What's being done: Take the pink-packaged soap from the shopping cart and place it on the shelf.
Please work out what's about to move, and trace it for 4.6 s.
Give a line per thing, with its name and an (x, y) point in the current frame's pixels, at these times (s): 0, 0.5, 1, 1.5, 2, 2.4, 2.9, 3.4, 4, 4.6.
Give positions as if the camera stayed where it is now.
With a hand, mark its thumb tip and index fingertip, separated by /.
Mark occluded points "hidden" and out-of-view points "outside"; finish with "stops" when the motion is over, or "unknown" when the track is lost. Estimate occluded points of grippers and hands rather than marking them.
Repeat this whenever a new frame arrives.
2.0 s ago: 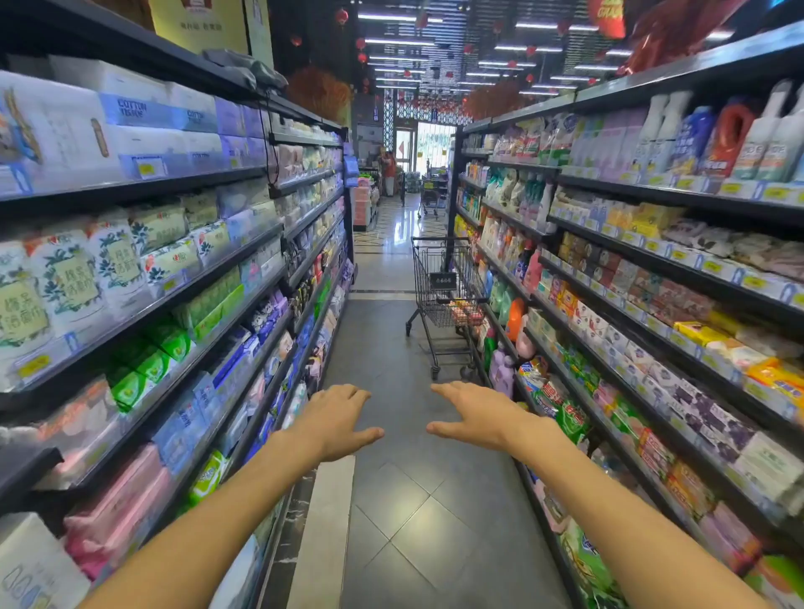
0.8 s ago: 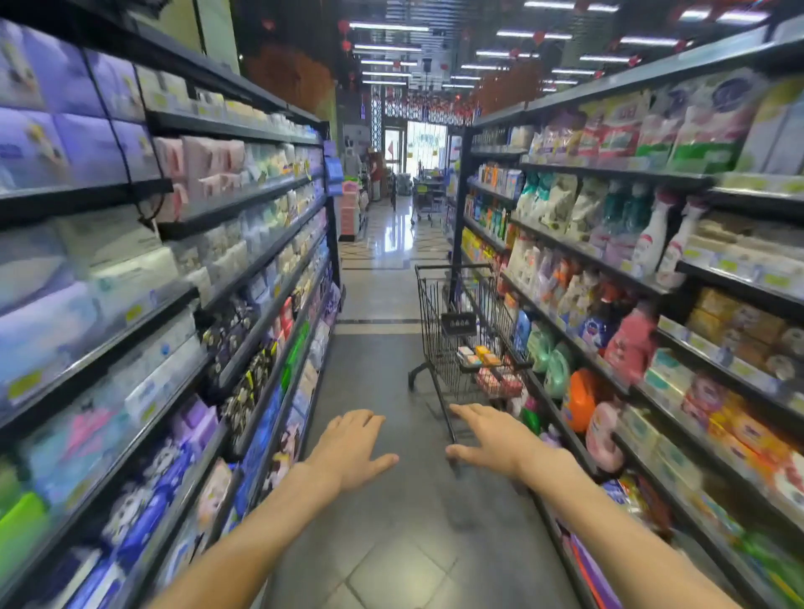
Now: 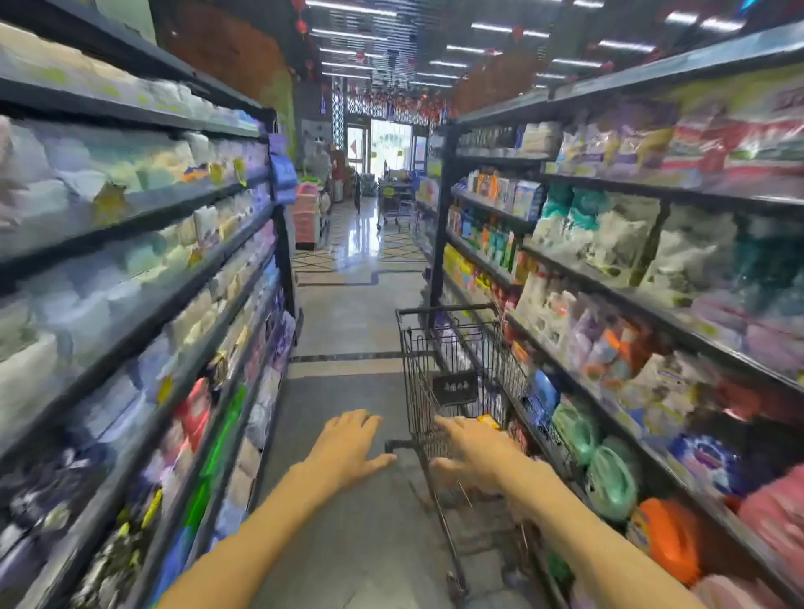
pink soap box: (498, 472) (498, 472) (498, 472) (498, 472) (498, 472) (498, 472) (489, 451) (485, 447) (536, 391) (663, 438)
pink and yellow soap box: (514, 495) (514, 495) (514, 495) (514, 495) (514, 495) (514, 495) (512, 492) (509, 492) (550, 422) (662, 493)
left hand: (393, 453)/(379, 414) (428, 354)/(425, 333) (478, 334)/(481, 321) (502, 385)/(514, 382) (497, 449)/(510, 447) (488, 462)/(502, 459) (485, 445)/(492, 441) (481, 439)/(489, 437) (526, 382)/(540, 375) (626, 409)/(659, 408)
right hand: (432, 459)/(438, 418) (447, 353)/(457, 331) (493, 333)/(505, 331) (524, 390)/(542, 394) (516, 455)/(530, 462) (511, 465)/(525, 475) (521, 474)/(543, 496) (518, 485)/(528, 492) (535, 405)/(548, 420) (629, 468)/(671, 499)

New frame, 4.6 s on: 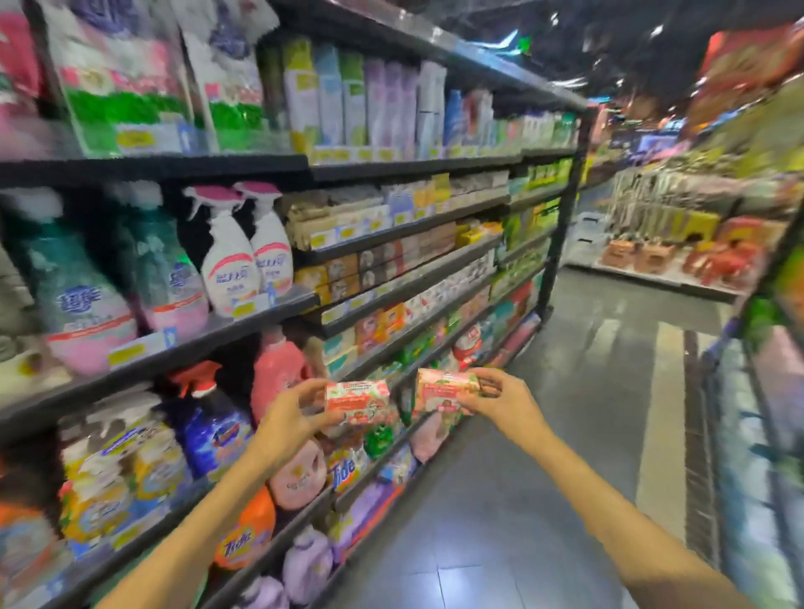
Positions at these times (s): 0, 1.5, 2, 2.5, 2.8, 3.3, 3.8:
pink soap box: (357, 402) (550, 243) (495, 231) (448, 241) (440, 251) stops
pink and yellow soap box: (447, 390) (592, 243) (523, 224) (474, 225) (466, 228) (460, 235) (454, 243)
left hand: (336, 426)/(333, 396) (547, 243)/(545, 233) (496, 233)/(490, 225) (450, 242)/(439, 236) (441, 250)/(427, 247) stops
right hand: (458, 400)/(467, 377) (602, 245)/(604, 237) (531, 224)/(527, 219) (480, 223)/(475, 219) (471, 224)/(466, 222) (465, 229)/(459, 226) (459, 237)/(455, 233)

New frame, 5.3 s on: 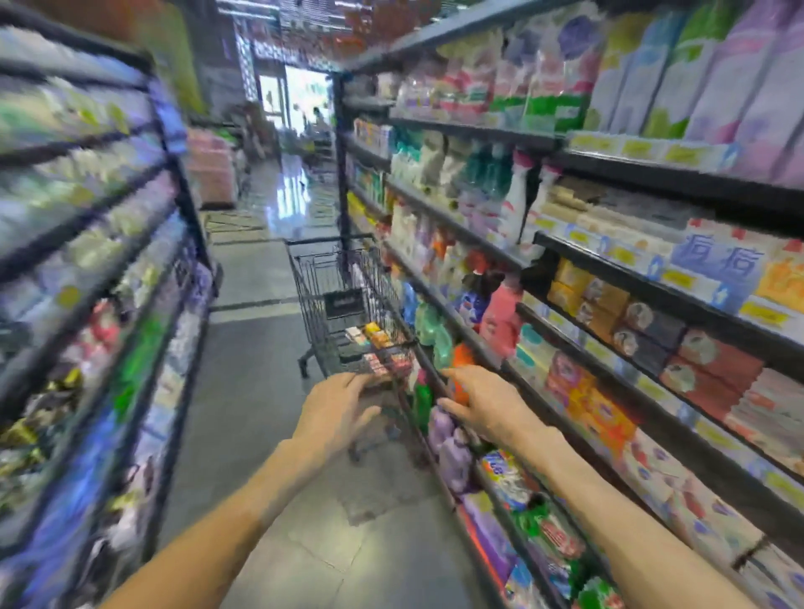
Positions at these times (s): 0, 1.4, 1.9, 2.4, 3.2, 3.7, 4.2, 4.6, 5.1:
pink soap box: (373, 362) (373, 362) (373, 362) (373, 362) (373, 362) (373, 362) (366, 360) (363, 344) (357, 335)
left hand: (382, 406)/(368, 373) (248, 247)/(242, 241) (315, 233)/(320, 227) (368, 259)/(379, 255) (364, 345)/(374, 346) (362, 352)/(376, 352) (359, 356)/(376, 352) (358, 342)/(366, 340) (349, 336)/(357, 333)
right hand: (440, 403)/(443, 381) (265, 249)/(272, 236) (323, 235)/(335, 229) (375, 255)/(392, 253) (370, 345)/(379, 349) (372, 350)/(382, 355) (374, 355)/(382, 359) (379, 361)/(389, 363) (372, 357)/(375, 357)

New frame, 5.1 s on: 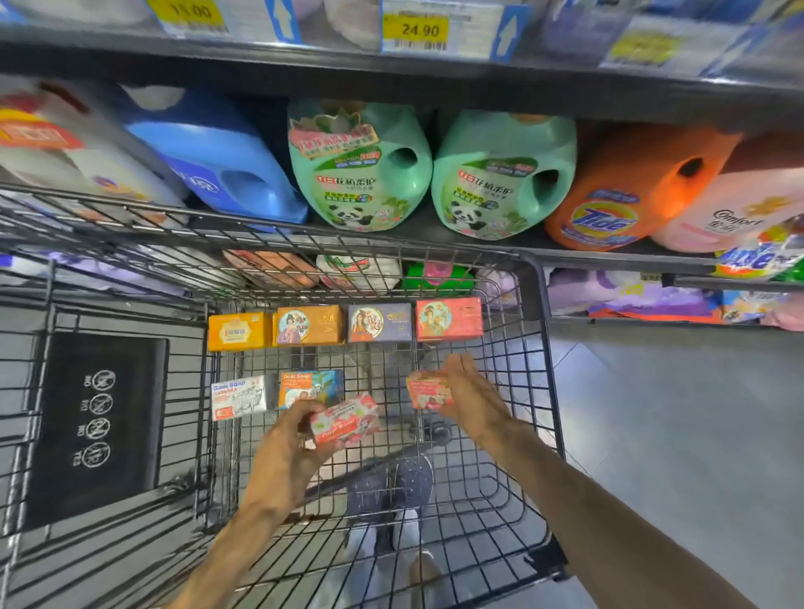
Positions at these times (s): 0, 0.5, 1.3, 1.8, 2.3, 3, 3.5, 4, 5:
pink soap box: (344, 421) (360, 392) hidden hidden hidden hidden hidden hidden hidden
pink and yellow soap box: (430, 392) (494, 378) hidden hidden hidden hidden hidden hidden hidden
left hand: (339, 452)/(328, 417) (345, 421)/(317, 356) unknown
right hand: (438, 393)/(438, 386) (514, 417)/(541, 354) unknown

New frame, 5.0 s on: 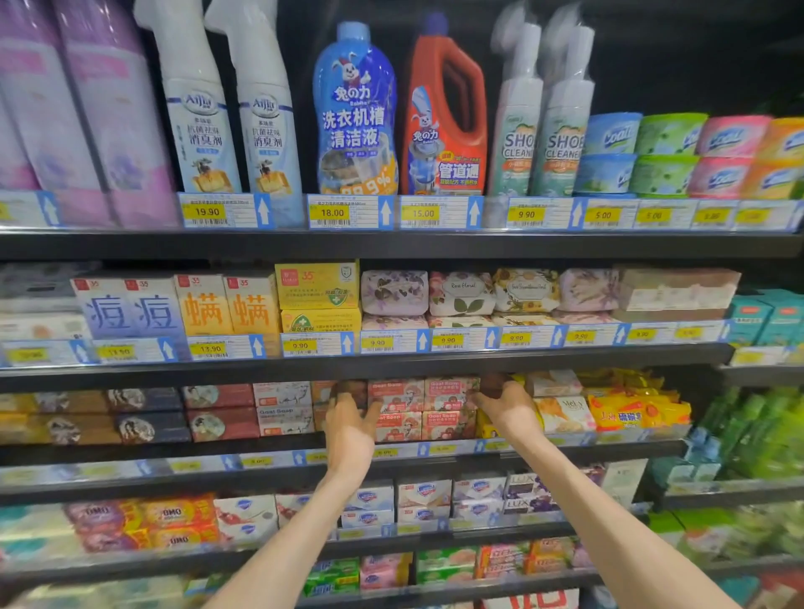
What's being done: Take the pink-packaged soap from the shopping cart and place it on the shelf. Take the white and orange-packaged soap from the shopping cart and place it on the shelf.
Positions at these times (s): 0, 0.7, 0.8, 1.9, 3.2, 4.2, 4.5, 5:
left hand: (378, 400)/(364, 408) (268, 501)/(267, 479) (205, 535)/(206, 506) unknown
right hand: (471, 392)/(484, 398) (365, 457)/(366, 437) (301, 484)/(305, 451) unknown

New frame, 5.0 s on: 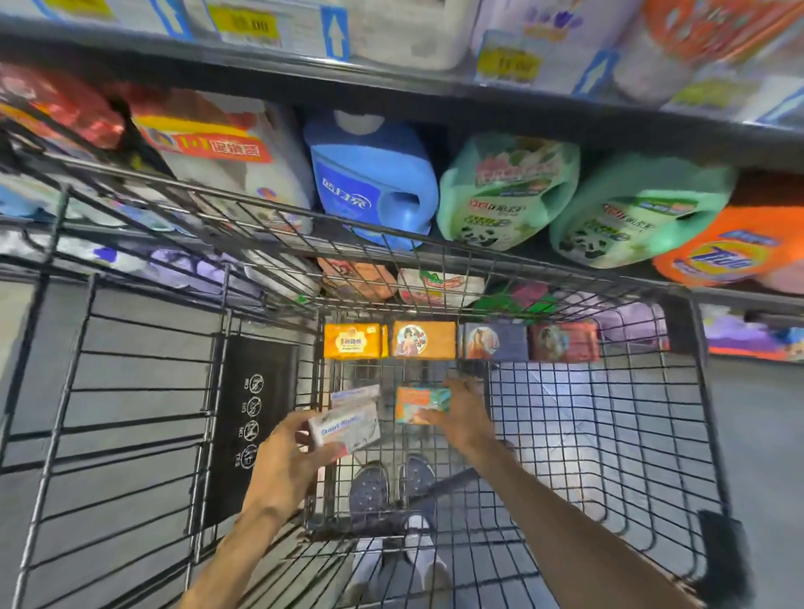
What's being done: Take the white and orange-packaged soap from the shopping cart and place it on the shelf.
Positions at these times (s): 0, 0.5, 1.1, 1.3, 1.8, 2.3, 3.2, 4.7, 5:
white soap box: (345, 427) (376, 401) hidden hidden hidden hidden hidden outside outside
orange and teal soap box: (422, 404) (478, 406) hidden hidden hidden hidden hidden hidden hidden
left hand: (343, 451)/(323, 423) (362, 440)/(350, 395) unknown
right hand: (418, 417)/(442, 390) (498, 431)/(503, 407) unknown

